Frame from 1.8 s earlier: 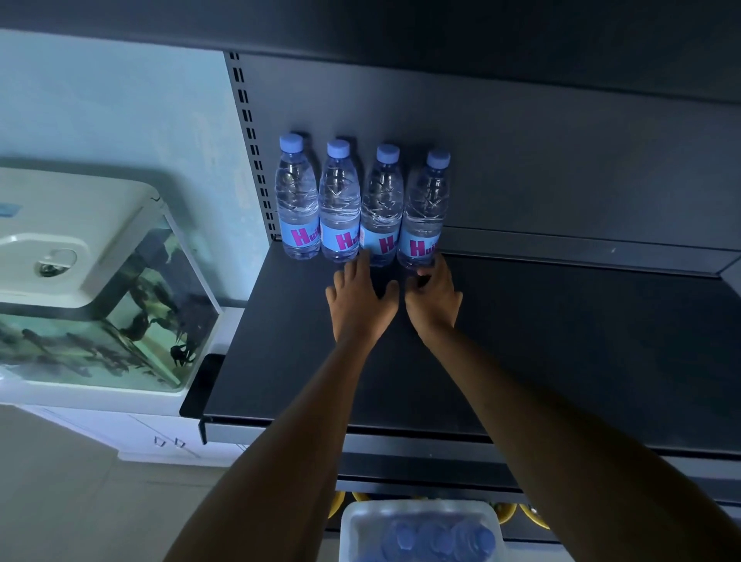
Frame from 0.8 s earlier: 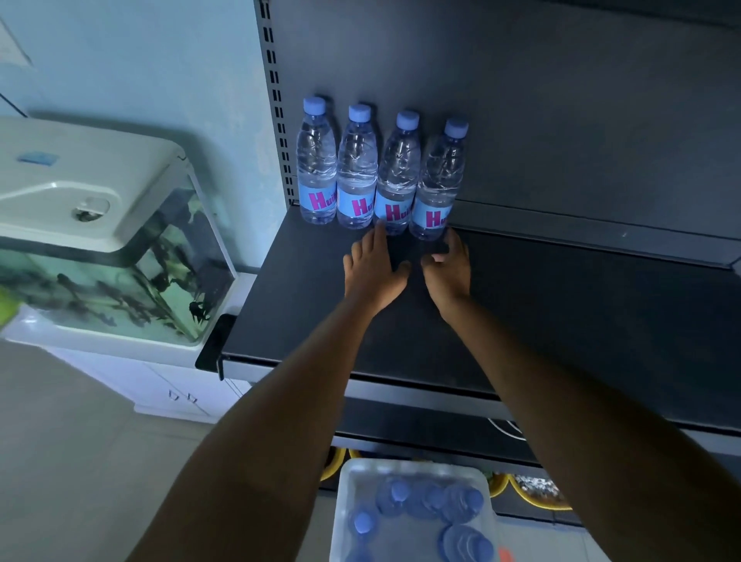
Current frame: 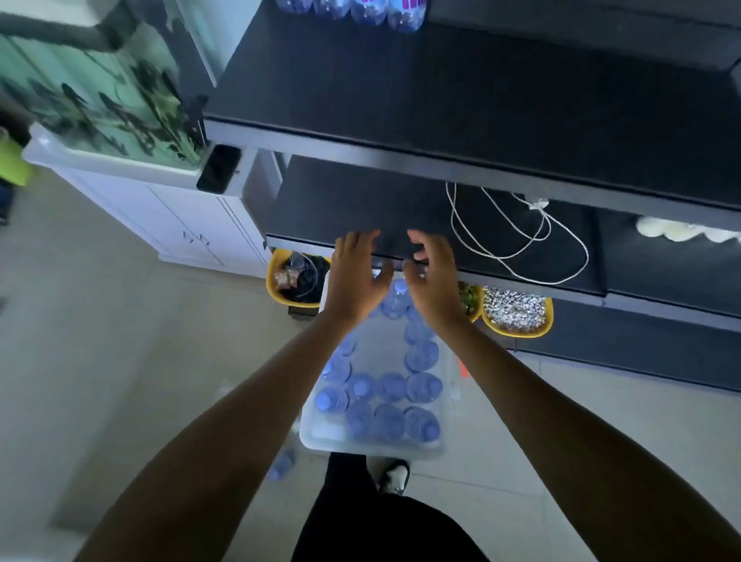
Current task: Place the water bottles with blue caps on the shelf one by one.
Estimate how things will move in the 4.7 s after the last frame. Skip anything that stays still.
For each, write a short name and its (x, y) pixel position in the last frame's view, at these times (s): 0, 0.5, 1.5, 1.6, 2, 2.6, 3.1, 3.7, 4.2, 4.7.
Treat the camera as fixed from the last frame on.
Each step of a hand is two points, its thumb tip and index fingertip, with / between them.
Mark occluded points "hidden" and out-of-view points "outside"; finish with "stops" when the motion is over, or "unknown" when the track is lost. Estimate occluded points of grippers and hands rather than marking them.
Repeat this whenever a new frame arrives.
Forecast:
clear water bottle with blue cap: (370, 291) (370, 291) (374, 291) (378, 292) (402, 201) (418, 48) (423, 64) (422, 58) (434, 4) outside
clear water bottle with blue cap: (396, 298) (396, 298) (397, 313) (401, 319) (459, 215) (487, 55) (482, 52) (484, 46) outside outside
left hand: (387, 264)/(378, 238) (372, 309)/(354, 278) (379, 282)/(374, 270) (384, 276)/(374, 265) (428, 157)/(410, 142) outside outside (434, 98)/(405, 79) (451, 49)/(426, 41) (447, 28)/(422, 25)
right hand: (411, 266)/(408, 239) (399, 323)/(408, 289) (404, 305)/(411, 298) (407, 304)/(414, 299) (465, 175)/(477, 165) outside outside (458, 116)/(485, 85) (472, 79)/(494, 56) (470, 41)/(488, 34)

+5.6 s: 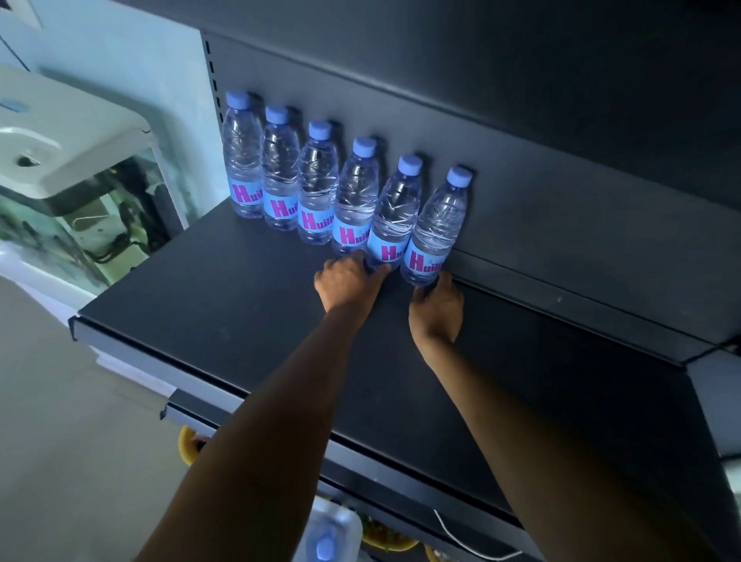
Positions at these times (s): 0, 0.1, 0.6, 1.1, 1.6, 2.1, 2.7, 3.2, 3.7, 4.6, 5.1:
clear water bottle with blue cap: outside outside outside outside outside outside outside outside (412, 386) (429, 339) (420, 316)
clear water bottle with blue cap: outside outside outside outside outside outside outside (327, 556) (478, 382) (484, 345) (471, 325)
left hand: (387, 263)/(363, 267) (387, 262)/(362, 264) (370, 280)/(354, 277) (257, 407)/(260, 385) outside outside outside (217, 522)/(162, 537) (435, 317)/(412, 316) (425, 402)/(401, 376) (417, 383)/(398, 375)
right hand: (422, 288)/(432, 279) (423, 290)/(434, 277) (427, 292)/(441, 274) (402, 370)/(404, 333) outside outside outside outside/(369, 550) (499, 336)/(541, 341) (496, 375)/(520, 347) (464, 395)/(486, 369)

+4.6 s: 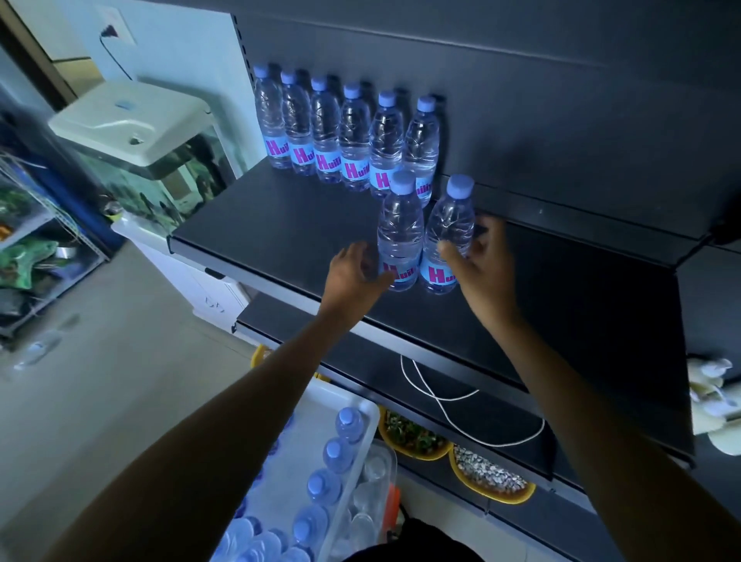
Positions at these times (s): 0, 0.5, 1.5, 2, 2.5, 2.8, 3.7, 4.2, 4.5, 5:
clear water bottle with blue cap: (401, 232) (402, 223) (440, 174) (450, 169) (448, 170) (453, 167) (454, 164) stops
clear water bottle with blue cap: (447, 236) (448, 229) (481, 181) (490, 170) (489, 168) (493, 170) (493, 170) (495, 169) (487, 187) (487, 187)
left hand: (393, 274)/(378, 258) (397, 271)/(384, 267) (439, 226)/(434, 221) (456, 240)/(444, 215) (453, 239)/(424, 204) (450, 235)/(426, 198) (450, 245)/(447, 208) (455, 248)/(447, 209) (434, 257)/(414, 228) (272, 417)/(254, 395)
right hand: (440, 245)/(466, 228) (429, 274)/(453, 259) (463, 222)/(482, 221) (470, 227)/(485, 219) (463, 213)/(489, 208) (467, 215)/(493, 210) (467, 217)/(496, 209) (469, 217)/(497, 209) (462, 242)/(483, 229) (317, 389)/(314, 367)

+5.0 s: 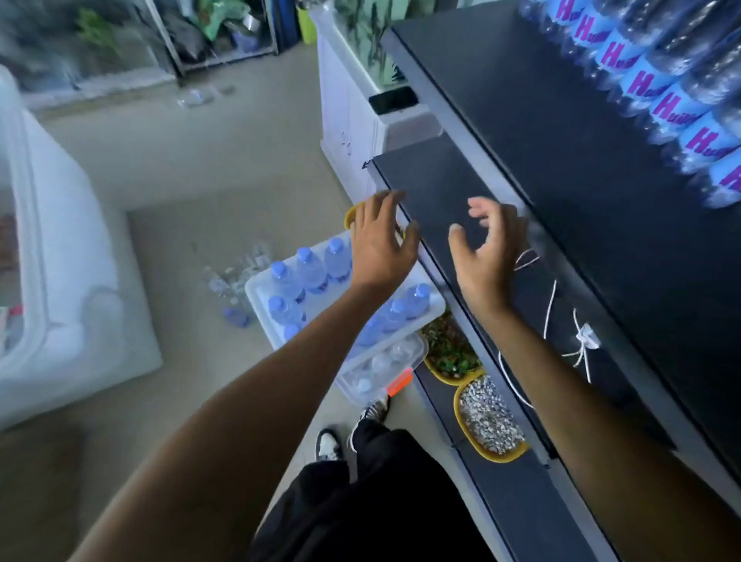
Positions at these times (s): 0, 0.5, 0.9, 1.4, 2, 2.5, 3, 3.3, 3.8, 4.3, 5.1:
clear water bottle with blue cap: hidden hidden (316, 352) (312, 354) (325, 301) (462, 202) (678, 175) (720, 183) (721, 177) outside outside
clear water bottle with blue cap: hidden (338, 346) (337, 342) (335, 339) (366, 307) (532, 248) outside outside outside outside outside
left hand: (409, 223)/(401, 198) (309, 354)/(291, 336) (319, 350)/(308, 340) (314, 353)/(309, 353) (329, 291)/(314, 285) (521, 135)/(487, 131) outside outside (690, 221)/(663, 191) outside/(722, 199) outside/(740, 240)
right hand: (461, 227)/(470, 207) (359, 354)/(355, 328) (346, 341)/(346, 328) (347, 330)/(349, 322) (383, 284)/(384, 273) (583, 175)/(587, 166) outside outside outside outside outside

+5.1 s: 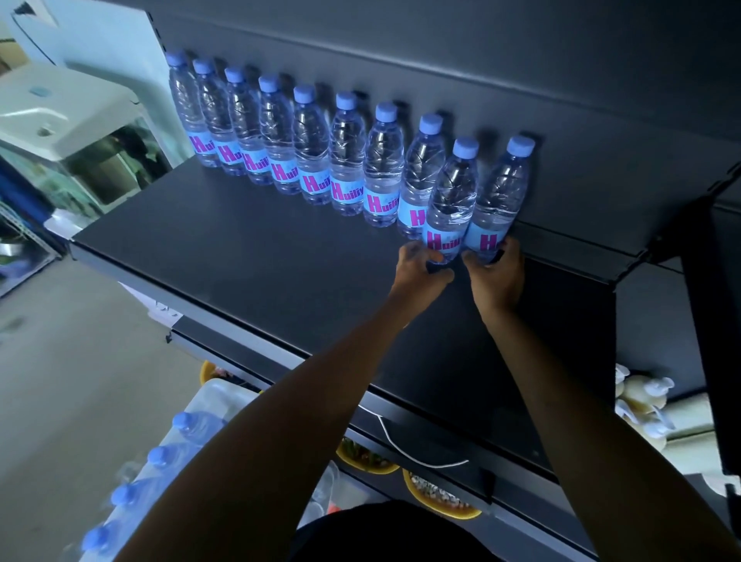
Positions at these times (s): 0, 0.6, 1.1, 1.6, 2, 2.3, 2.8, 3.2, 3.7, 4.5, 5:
clear water bottle with blue cap: (452, 203) (463, 189) stops
clear water bottle with blue cap: outside outside outside outside outside outside outside outside outside (71, 415) (374, 291)
clear water bottle with blue cap: outside outside outside outside outside outside outside outside outside (255, 392) (499, 304)
left hand: (449, 276)/(443, 262) (463, 271)/(456, 243) (442, 264)/(434, 243) (274, 313)/(262, 293) (43, 506)/(39, 483) outside outside outside outside (54, 326)/(60, 311) (399, 227)/(389, 218)
right hand: (465, 252)/(493, 241) (483, 255)/(507, 247) (474, 256)/(509, 246) (323, 308)/(340, 283) (125, 463)/(121, 435) outside/(98, 546) outside outside outside/(145, 555) (224, 327)/(260, 322) (494, 249)/(522, 247)

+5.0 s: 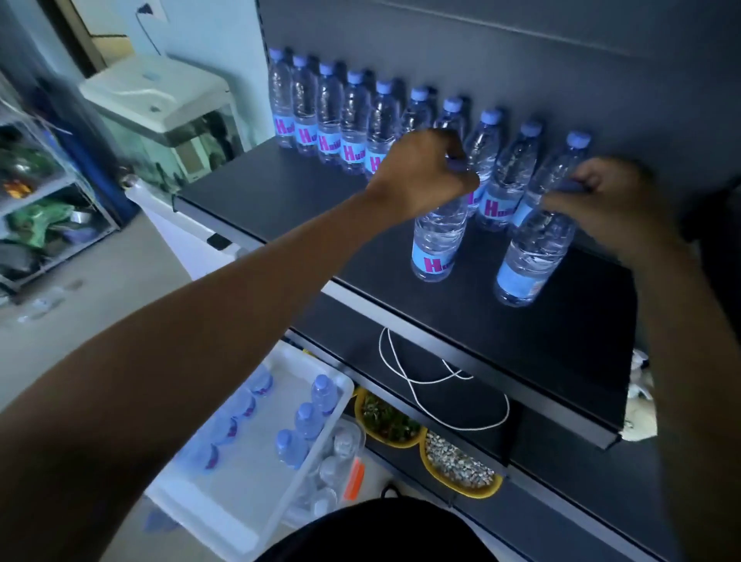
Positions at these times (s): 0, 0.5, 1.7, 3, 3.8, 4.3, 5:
clear water bottle with blue cap: (441, 229) (484, 226) (549, 213) (592, 195) (564, 212) hidden hidden
clear water bottle with blue cap: (538, 248) (567, 242) (588, 238) (637, 211) (590, 241) hidden hidden
left hand: (467, 179)/(457, 174) (491, 206)/(489, 177) (530, 253)/(519, 233) (570, 273)/(560, 246) (429, 290)/(417, 266) (249, 386)/(245, 367) (278, 459)/(264, 433)
right hand: (539, 204)/(561, 205) (576, 210)/(571, 198) (535, 285)/(587, 253) (580, 256)/(631, 250) (482, 295)/(501, 278) (303, 395)/(305, 374) (304, 441)/(305, 404)

